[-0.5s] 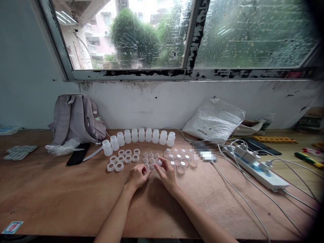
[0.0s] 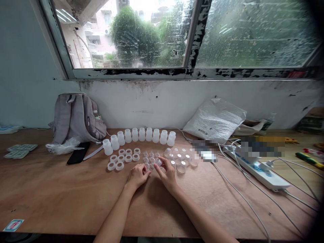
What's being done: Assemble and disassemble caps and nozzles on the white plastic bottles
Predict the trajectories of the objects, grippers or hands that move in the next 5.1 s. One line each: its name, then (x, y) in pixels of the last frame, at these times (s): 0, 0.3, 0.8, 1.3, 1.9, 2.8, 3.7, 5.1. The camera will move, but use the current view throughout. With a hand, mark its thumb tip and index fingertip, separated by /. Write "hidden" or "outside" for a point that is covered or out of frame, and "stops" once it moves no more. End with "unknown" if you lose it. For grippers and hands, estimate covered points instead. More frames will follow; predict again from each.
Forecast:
white screw ring: (158, 163) (158, 163) (157, 163) (153, 167) hidden hidden (151, 169) (153, 168)
white screw ring: (136, 157) (136, 157) (136, 157) (136, 157) (136, 157) (136, 157) (130, 165) (130, 165)
clear silicone nozzle: hidden hidden hidden (148, 172) (147, 174) (147, 174) (151, 167) (153, 168)
left hand: (149, 172)/(146, 173) (152, 174)/(146, 173) (150, 174)/(146, 171) (152, 173)/(152, 169) (135, 161)/(132, 163) (139, 165)/(138, 157) (150, 166)/(153, 163) (151, 172)/(153, 168)
right hand: (156, 165)/(158, 158) (156, 165)/(158, 158) (156, 166)/(157, 158) (154, 169)/(153, 163) (153, 169)/(152, 164) (151, 174)/(149, 171) (153, 171)/(152, 167) (155, 168)/(157, 168)

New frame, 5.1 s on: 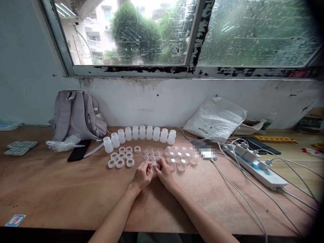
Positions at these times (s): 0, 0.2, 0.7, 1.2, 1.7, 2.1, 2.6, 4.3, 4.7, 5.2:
white plastic bottle: (108, 145) (108, 145) (108, 145) (108, 145) (108, 145) (108, 145) (108, 145) (107, 146) (107, 145) (149, 161)
white screw ring: (154, 166) (154, 166) (153, 166) (148, 164) (146, 167) (146, 167) (146, 169) (149, 168) (149, 166) (160, 157)
clear silicone nozzle: (153, 165) (154, 166) (153, 165) (150, 166) (148, 168) (148, 170) hidden (153, 167) (153, 166) (165, 156)
left hand: (151, 169)/(153, 165) (151, 170)/(154, 167) (151, 167)/(152, 164) (145, 159)/(151, 162) (147, 160)/(148, 168) (149, 162)/(150, 167) (149, 163)/(148, 172) (112, 147)/(103, 144) (113, 145)/(105, 142) (151, 164)/(149, 157)
right hand: (156, 166)/(158, 166) (156, 166)/(158, 167) (155, 166)/(157, 166) (152, 166)/(153, 170) (149, 172)/(152, 176) (149, 174)/(150, 177) (148, 175)/(148, 179) (155, 165)/(155, 169) (155, 164)/(156, 168) (168, 157)/(167, 157)

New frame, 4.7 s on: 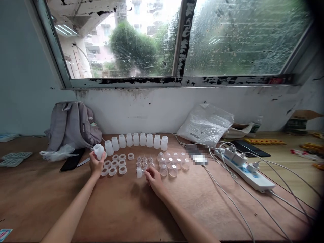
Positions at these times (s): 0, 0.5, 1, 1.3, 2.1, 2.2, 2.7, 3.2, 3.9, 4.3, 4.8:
white plastic bottle: (99, 153) (138, 167) (137, 174) (137, 174) (136, 175) (136, 175) (138, 174) (141, 174) (137, 178) (142, 173) (141, 176)
white screw ring: (139, 173) (150, 163) (147, 169) (148, 170) (146, 169) (146, 169) (148, 171) (150, 170) (147, 170) (150, 168) (149, 169)
clear silicone nozzle: (143, 172) (154, 162) (152, 167) (152, 168) (149, 168) (149, 168) hidden hidden (149, 167) (150, 166) (152, 165)
left hand: (105, 153)/(98, 150) (141, 171)/(140, 163) (138, 173)/(140, 168) (138, 173)/(140, 168) (138, 171)/(142, 170) (138, 172)/(142, 171) (140, 174)/(141, 170) (143, 179)/(142, 167) (140, 173)/(145, 179) (147, 182)/(147, 173) (146, 179)/(148, 177)
right hand: (145, 171)/(146, 175) (157, 163)/(156, 163) (153, 165)/(153, 166) (154, 165)/(154, 169) (149, 168)/(148, 162) (147, 170)/(147, 164) (146, 170)/(146, 168) (148, 167)/(148, 169) (150, 167)/(146, 162) (149, 166)/(148, 162) (152, 166)/(148, 161)

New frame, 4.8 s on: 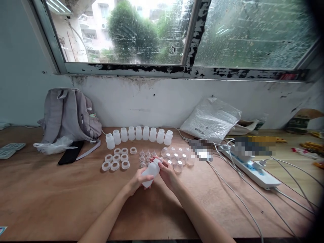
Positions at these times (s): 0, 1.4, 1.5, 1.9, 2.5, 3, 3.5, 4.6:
white plastic bottle: (150, 174) (146, 167) (145, 167) (144, 167) (144, 168) (143, 167) (146, 171) (102, 146)
white screw ring: (156, 165) (155, 163) (155, 163) (155, 163) (155, 164) (153, 165) (155, 164) (100, 140)
clear plastic cap: hidden (166, 157) (165, 158) (160, 162) (160, 164) (159, 163) (160, 162) (99, 138)
left hand: (153, 176)/(154, 174) (149, 171)/(145, 163) (149, 170)/(145, 163) (148, 170)/(144, 162) (147, 173)/(142, 166) (146, 172)/(141, 165) (146, 169)/(147, 165) (108, 150)/(98, 144)
right hand: (160, 162)/(155, 157) (174, 153)/(172, 151) (171, 154)/(169, 153) (164, 158)/(163, 156) (162, 161)/(162, 163) (162, 161)/(160, 159) (164, 159)/(159, 156) (157, 165)/(154, 165)

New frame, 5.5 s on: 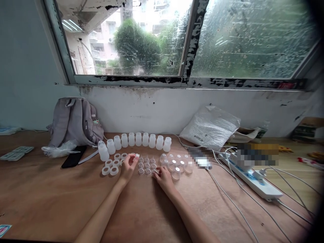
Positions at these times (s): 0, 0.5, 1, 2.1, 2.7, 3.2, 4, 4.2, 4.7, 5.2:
white screw ring: (136, 157) (148, 171) (148, 171) (152, 172) (154, 174) (153, 175) (146, 170) stops
clear silicone nozzle: (154, 173) (151, 171) (149, 170) (153, 170) (154, 173) (154, 174) (148, 170) (149, 171) stops
left hand: (137, 159)/(137, 159) (150, 175)/(149, 167) (150, 175)/(150, 167) (151, 173)/(152, 168) (153, 179)/(153, 173) (154, 181)/(154, 175) (146, 167)/(147, 169) (145, 167)/(148, 169) (147, 169)/(147, 175) (120, 149)/(113, 141)
right hand: (154, 172)/(156, 170) (151, 174)/(153, 169) (153, 172)/(153, 166) (152, 170)/(156, 172) (154, 173)/(156, 174) (155, 174)/(158, 176) (154, 168)/(152, 167) (152, 170)/(152, 173) (150, 173)/(151, 177) (152, 170)/(154, 176)

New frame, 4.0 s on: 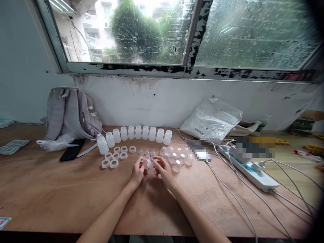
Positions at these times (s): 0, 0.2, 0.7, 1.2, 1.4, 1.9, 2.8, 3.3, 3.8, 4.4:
white plastic bottle: (110, 140) (110, 140) (110, 140) (110, 140) (108, 136) (115, 140) (135, 161) (141, 166) (141, 170) (140, 172)
clear silicone nozzle: (148, 163) (150, 164) (149, 165) (150, 164) (150, 165) (151, 165) (155, 162) (154, 161) (153, 164) (153, 167)
left hand: (147, 160)/(148, 162) (145, 160)/(149, 162) (147, 162)/(148, 167) (119, 142)/(112, 134) (115, 138)/(108, 133) (117, 139)/(116, 139) (139, 163)/(133, 152) (142, 171)/(140, 159) (142, 175)/(142, 162) (142, 177)/(144, 164)
right hand: (155, 161)/(153, 160) (152, 163)/(152, 166) (151, 166)/(152, 170) (153, 163)/(155, 169) (153, 164)/(154, 170) (154, 163)/(155, 169) (158, 160)/(157, 163) (158, 160)/(157, 160) (156, 161)/(155, 164) (155, 162)/(157, 168)

